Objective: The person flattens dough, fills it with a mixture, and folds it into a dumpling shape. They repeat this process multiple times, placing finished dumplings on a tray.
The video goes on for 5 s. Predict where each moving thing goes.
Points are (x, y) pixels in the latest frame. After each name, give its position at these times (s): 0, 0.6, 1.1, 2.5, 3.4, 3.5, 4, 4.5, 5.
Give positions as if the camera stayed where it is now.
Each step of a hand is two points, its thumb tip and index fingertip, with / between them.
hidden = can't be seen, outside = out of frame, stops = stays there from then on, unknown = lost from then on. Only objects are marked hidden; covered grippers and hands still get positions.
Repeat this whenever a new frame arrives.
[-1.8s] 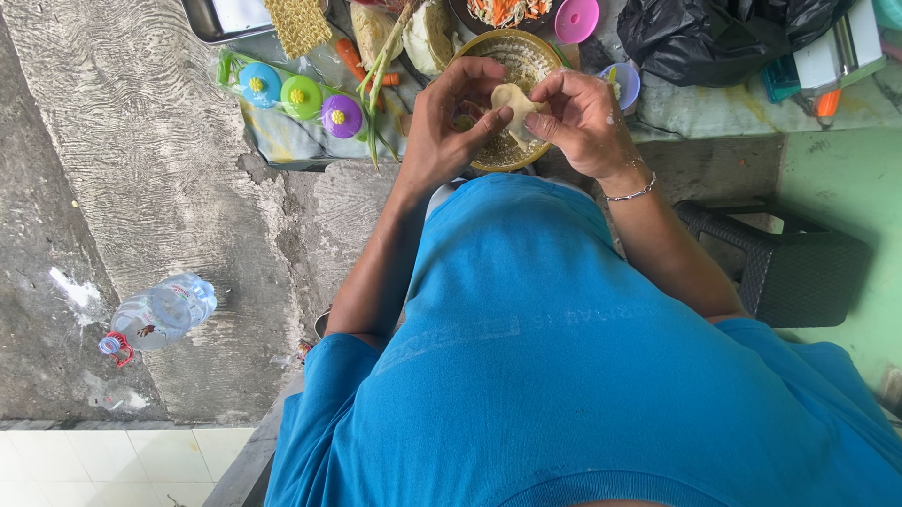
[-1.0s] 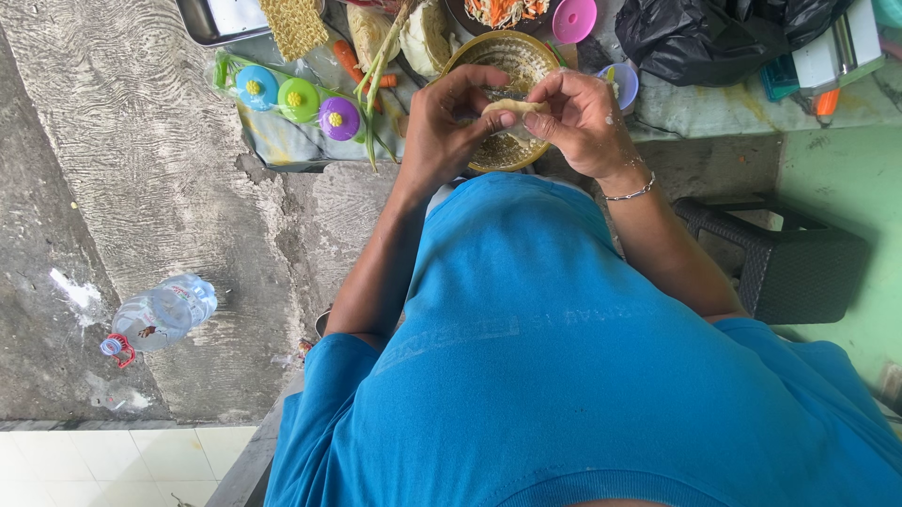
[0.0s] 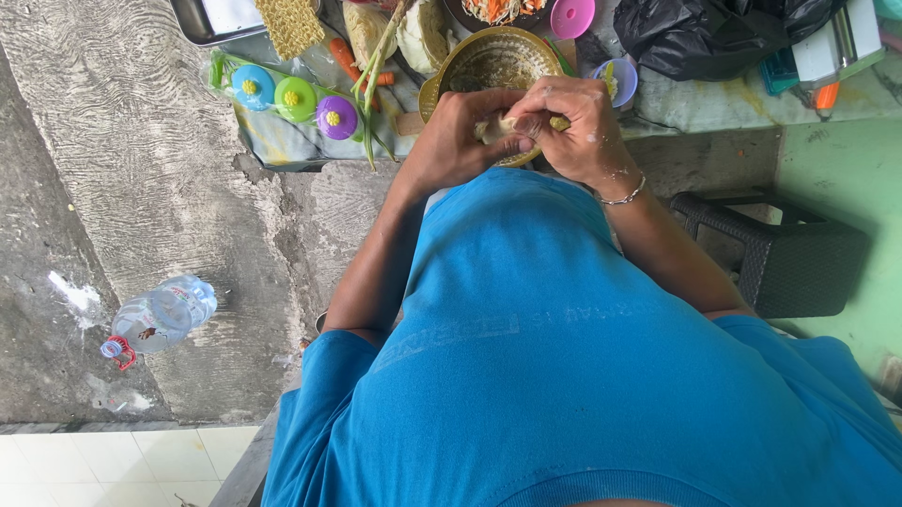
flattened dough piece: (516, 127) (524, 95) (509, 141) (607, 140) (614, 144) (619, 150) (627, 125) (615, 119) (623, 122)
small yellow plastic spoon: (609, 73) (609, 73) (609, 73) (676, 83) (698, 77) (705, 77) (687, 92) (686, 91) (672, 83)
left hand: (534, 149)/(530, 91) (504, 108)/(515, 80) (467, 74)/(543, 99) (607, 125)/(621, 109) (618, 134)/(620, 116) (623, 140)/(627, 122) (649, 132)/(636, 120) (639, 118)/(623, 118) (645, 123)/(632, 122)
right hand: (511, 117)/(515, 114) (542, 95)/(536, 91) (507, 137)/(500, 103) (658, 89)/(654, 77) (686, 73)/(691, 69) (687, 76)/(691, 68) (674, 85)/(676, 86) (675, 93)/(677, 91) (671, 96)/(670, 102)

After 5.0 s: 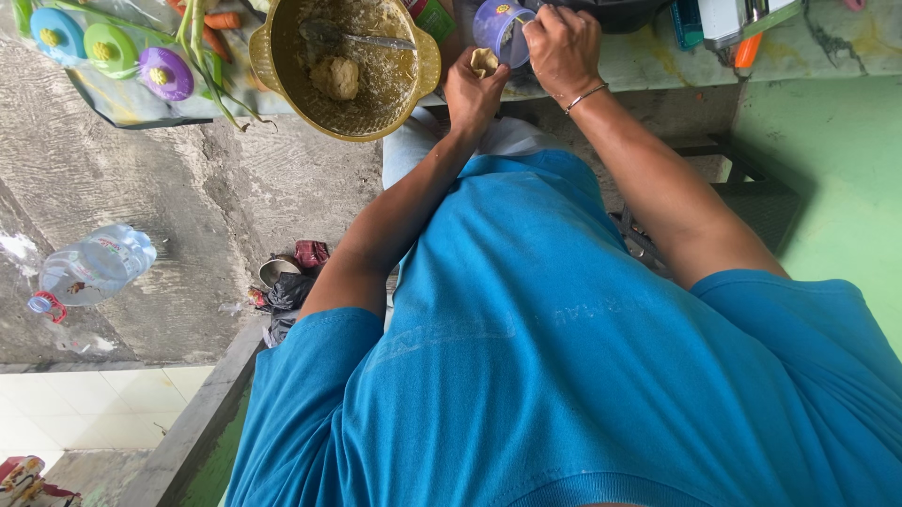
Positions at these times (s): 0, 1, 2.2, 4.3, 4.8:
flattened dough piece: (483, 62) (484, 53) (472, 64) (485, 78) (494, 82)
small yellow plastic spoon: (509, 13) (510, 45) (510, 6) hidden hidden
left hand: (507, 63)/(495, 62) (511, 51)/(502, 51) (450, 55)/(484, 33) (470, 64)/(496, 36) (479, 68)/(505, 46)
right hand: (532, 27)/(534, 35) (520, 38)/(517, 39) outside/(529, 2) unknown

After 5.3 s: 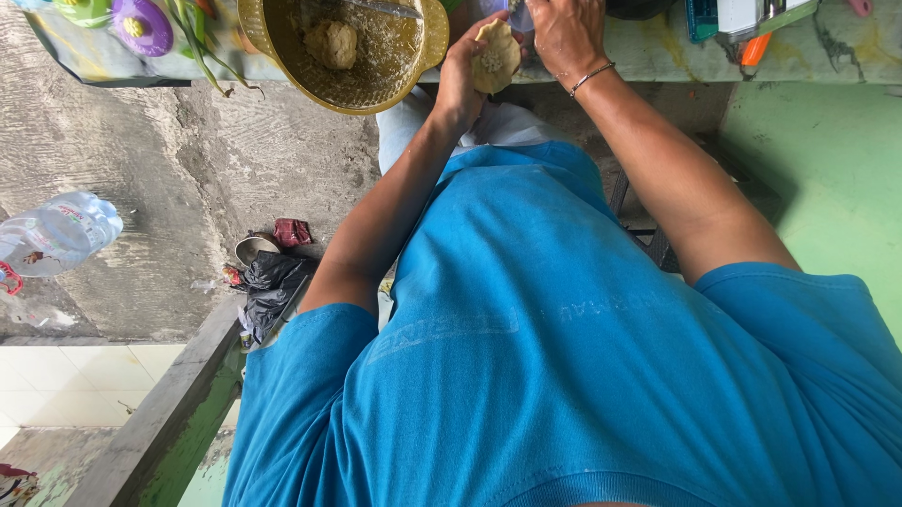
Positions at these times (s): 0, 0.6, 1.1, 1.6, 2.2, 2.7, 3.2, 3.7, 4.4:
flattened dough piece: (495, 58) (483, 25) (485, 23) (488, 25) (488, 30) (479, 37) (490, 53) (495, 28) (490, 22)
small yellow plastic spoon: (513, 6) (517, 0) (517, 4) (517, 8) (511, 21) (515, 4) (526, 12) (516, 25) (507, 10)
left hand: (480, 41)/(508, 9) (519, 24)/(495, 15) (512, 27)/(495, 16) (515, 28)/(498, 17) (517, 32)/(499, 21) (504, 30)/(492, 23) (472, 34)/(503, 23) (465, 1)/outside outside
right hand: outside (536, 14)/(536, 19) (547, 5)/outside (528, 11)/(529, 8) (517, 18)/(518, 17) outside/(538, 2) (543, 8)/(543, 15) (534, 24)/(535, 22) (535, 20)/(535, 20)

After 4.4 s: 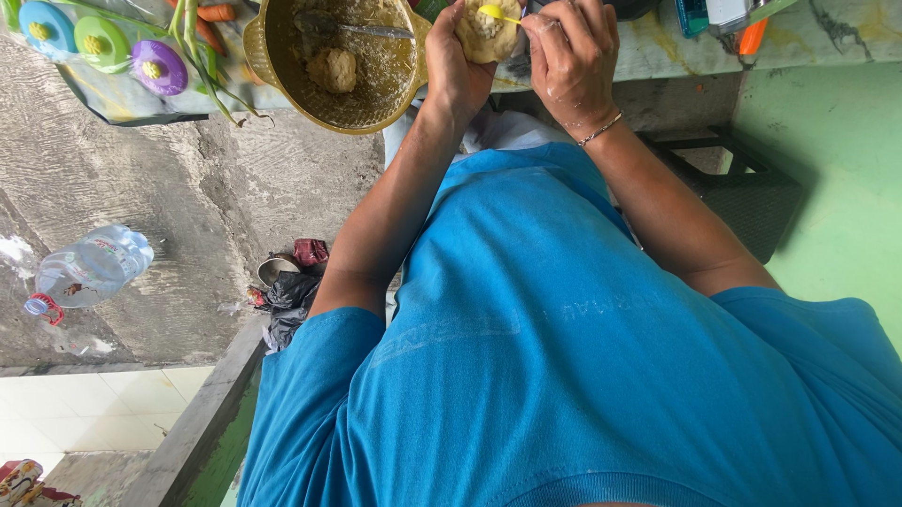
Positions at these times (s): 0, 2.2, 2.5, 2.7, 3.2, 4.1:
flattened dough piece: (488, 28) (494, 63) (491, 73) (489, 70) (486, 42) (479, 33)
small yellow plastic spoon: (500, 16) hidden hidden (520, 8) (505, 31) (516, 14)
left hand: (455, 5)/outside (488, 46)/(504, 30) (486, 61)/(504, 38) (480, 59)/(502, 38) (463, 14)/(497, 7) (463, 19)/(490, 1)

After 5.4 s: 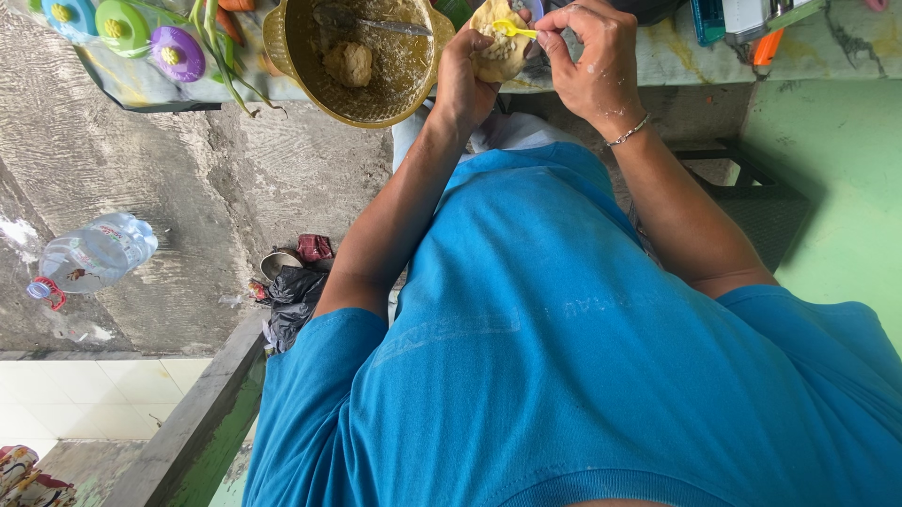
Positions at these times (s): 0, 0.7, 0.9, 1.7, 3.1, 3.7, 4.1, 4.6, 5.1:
flattened dough piece: (498, 41) (488, 44) (482, 48) (486, 47) (488, 33) outside outside outside outside
small yellow plastic spoon: (517, 31) (539, 9) (541, 10) outside stops
left hand: (485, 36)/(510, 6) (470, 38)/(495, 7) (469, 46)/(489, 12) (451, 33)/(489, 10) (445, 10)/outside outside outside outside outside
right hand: (544, 29)/(545, 32) (562, 9)/(563, 11) (562, 13)/(563, 13) (497, 69)/(504, 35) (484, 46)/(492, 33) (381, 45)/outside (304, 28)/outside (304, 26)/outside (370, 47)/outside

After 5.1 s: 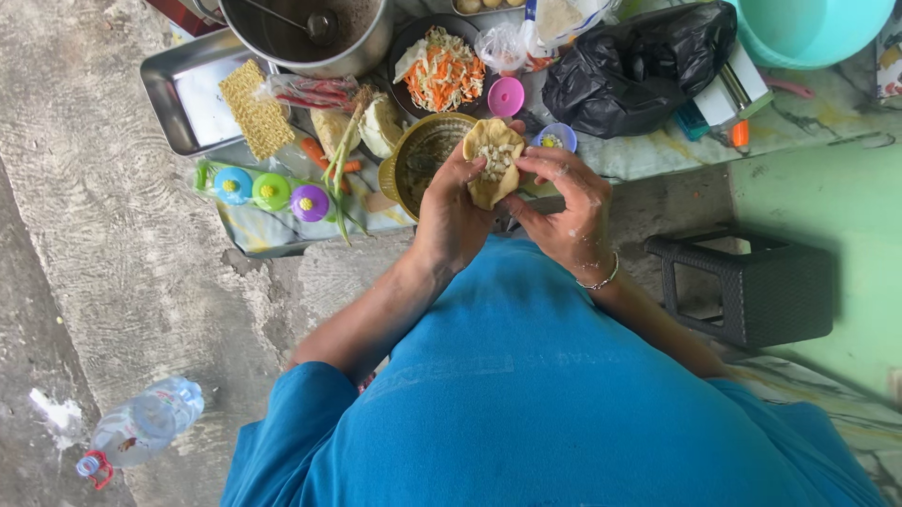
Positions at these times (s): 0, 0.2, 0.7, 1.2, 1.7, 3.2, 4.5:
flattened dough piece: (492, 162) (512, 166) (543, 172) (551, 179) (529, 178) (541, 204) (502, 216)
left hand: (477, 160)/(506, 123) (497, 163)/(521, 126) (534, 178)/(549, 136) (547, 223)/(551, 141) (531, 206)/(517, 146) (542, 238)/(538, 198) (509, 226)/(504, 202)
right hand: (500, 194)/(519, 160) (521, 192)/(539, 166) (559, 185)/(576, 156) (555, 183)/(561, 137) (548, 199)/(566, 169) (541, 223)/(555, 190) (512, 219)/(514, 205)

